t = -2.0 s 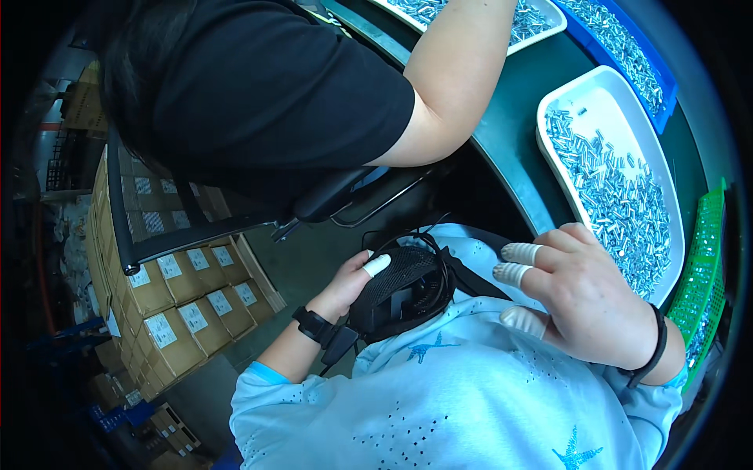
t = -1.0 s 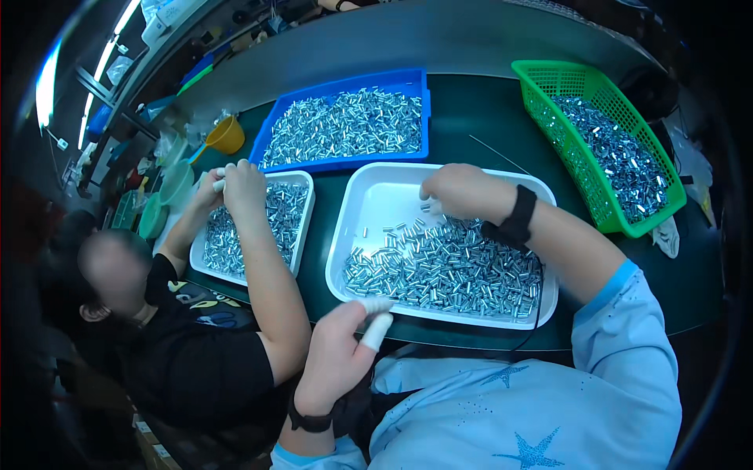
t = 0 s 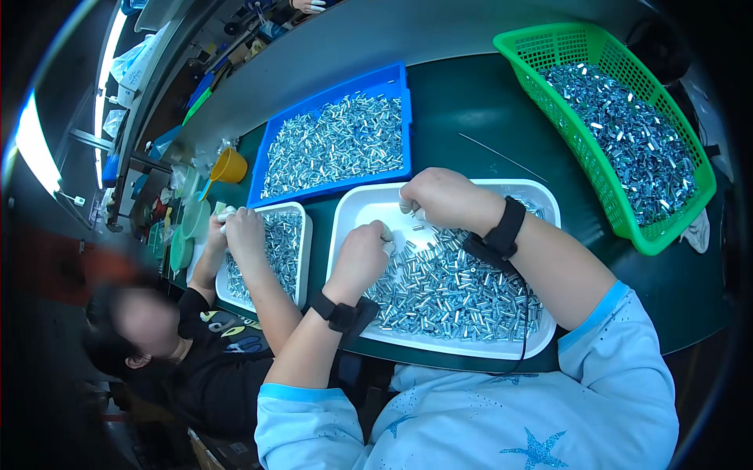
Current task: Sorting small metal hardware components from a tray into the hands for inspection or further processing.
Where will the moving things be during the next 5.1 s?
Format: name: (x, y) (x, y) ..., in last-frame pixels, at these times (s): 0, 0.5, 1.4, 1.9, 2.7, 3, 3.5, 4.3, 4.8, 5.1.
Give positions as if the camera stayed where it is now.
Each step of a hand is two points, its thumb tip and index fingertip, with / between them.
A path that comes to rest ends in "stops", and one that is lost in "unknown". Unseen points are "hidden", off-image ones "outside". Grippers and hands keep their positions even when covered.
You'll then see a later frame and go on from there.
left hand: (386, 247)/(384, 241) (385, 247)/(383, 241) (389, 233)/(383, 233) (394, 235)/(388, 233) (395, 236)/(398, 230) (396, 238)/(399, 232) (398, 224)/(392, 219) (376, 202)/(365, 187) (381, 208)/(374, 192) (385, 210)/(379, 194)
right hand: (423, 210)/(415, 210) (427, 216)/(415, 217) (426, 216)/(418, 216) (434, 203)/(432, 199) (419, 217)/(421, 215) (423, 218)/(424, 216) (418, 196)/(411, 191) (390, 203)/(385, 194) stops

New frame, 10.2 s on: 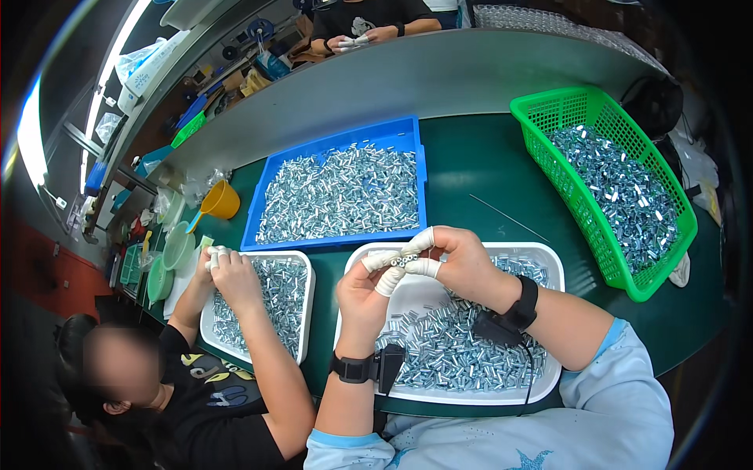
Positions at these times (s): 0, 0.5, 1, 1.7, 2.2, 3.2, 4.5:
left hand: (400, 271)/(396, 256) (402, 266)/(399, 250) (402, 259)/(402, 247) (369, 227)/(363, 214) (426, 307)/(418, 293) (390, 287)/(386, 279) (403, 286)/(395, 282)
right hand: (407, 266)/(405, 255) (410, 263)/(408, 252) (409, 257)/(408, 247) (411, 213)/(410, 211) (431, 276)/(426, 272) (437, 264)/(427, 262) (441, 262)/(431, 261)

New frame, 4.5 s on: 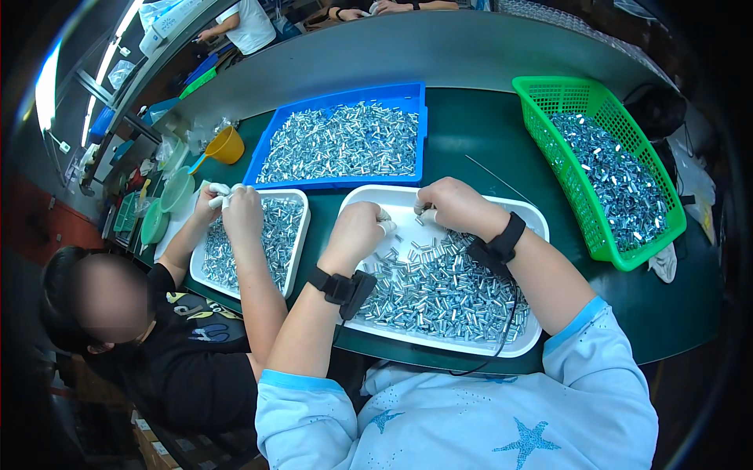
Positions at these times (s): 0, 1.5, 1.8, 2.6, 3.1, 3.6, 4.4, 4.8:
left hand: (395, 232)/(388, 229) (387, 241)/(386, 236) (380, 235)/(379, 233) (386, 240)/(385, 239) (383, 230)/(384, 224) (398, 205)/(400, 199) (396, 211)/(395, 198) (396, 212)/(394, 198)
right hand: (434, 213)/(424, 212) (422, 233)/(420, 230) (422, 234)/(422, 232) (433, 221)/(430, 218) (422, 205)/(414, 200) (410, 204)/(401, 199) (412, 206)/(402, 189) (410, 207)/(397, 171)

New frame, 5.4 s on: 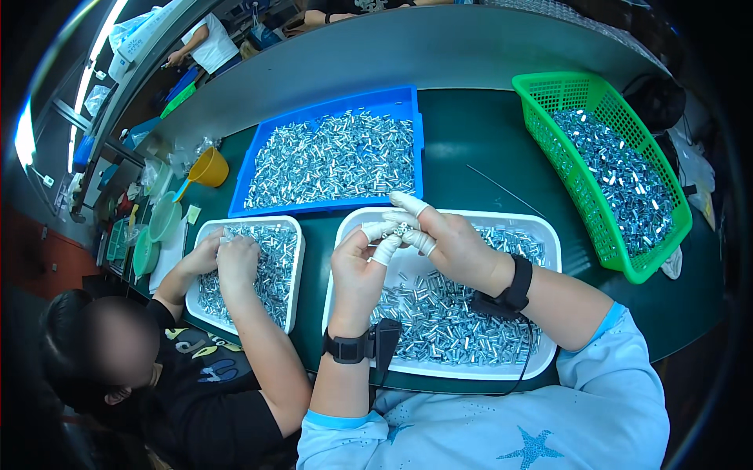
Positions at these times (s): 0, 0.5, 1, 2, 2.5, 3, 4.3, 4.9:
bunch of small silver metal sleeves: (401, 229) (402, 233) (404, 243) (402, 239) (400, 236) (400, 233) (382, 176) hidden
left hand: (398, 240)/(397, 226) (398, 243)/(397, 228) (400, 249)/(394, 233) (399, 247)/(395, 231) (399, 243)/(395, 231) (398, 242)/(394, 230) (388, 190)/(386, 181) (394, 267)/(391, 259)
right hand: (412, 235)/(397, 193) (412, 238)/(395, 197) (407, 246)/(388, 202) (407, 246)/(393, 195) (408, 244)/(394, 193) (408, 242)/(393, 194) (388, 179)/(385, 163) (439, 246)/(434, 243)

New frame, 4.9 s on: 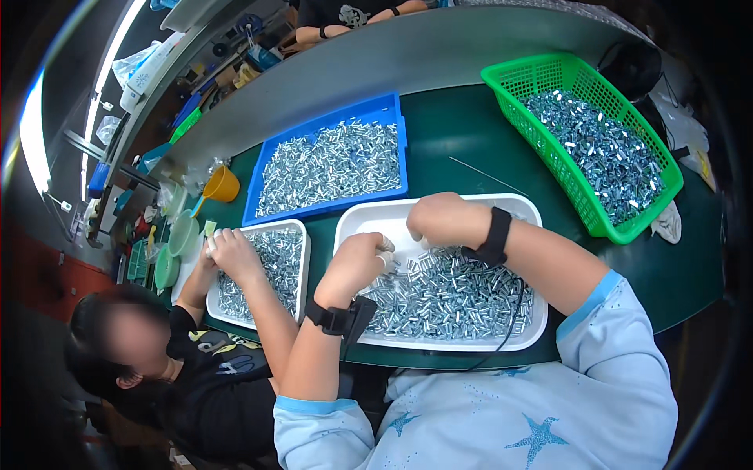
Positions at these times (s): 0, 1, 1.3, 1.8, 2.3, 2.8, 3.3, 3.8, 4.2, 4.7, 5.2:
left hand: (390, 256)/(388, 250) (377, 269)/(375, 262) (383, 280)/(381, 271) (397, 269)/(397, 266) (379, 239)/(375, 236) (372, 239)/(367, 235) (374, 240)/(370, 235) (385, 218)/(386, 210) (385, 223)/(381, 214) stops
right hand: (431, 235)/(426, 232) (419, 233)/(415, 232) (418, 234)/(407, 231) (414, 225)/(401, 220) (417, 246)/(413, 246) (414, 255)/(414, 256) (417, 263)/(417, 262) (396, 213)/(393, 208) (392, 225)/(391, 214) (394, 226)/(394, 217) (400, 225)/(399, 219)

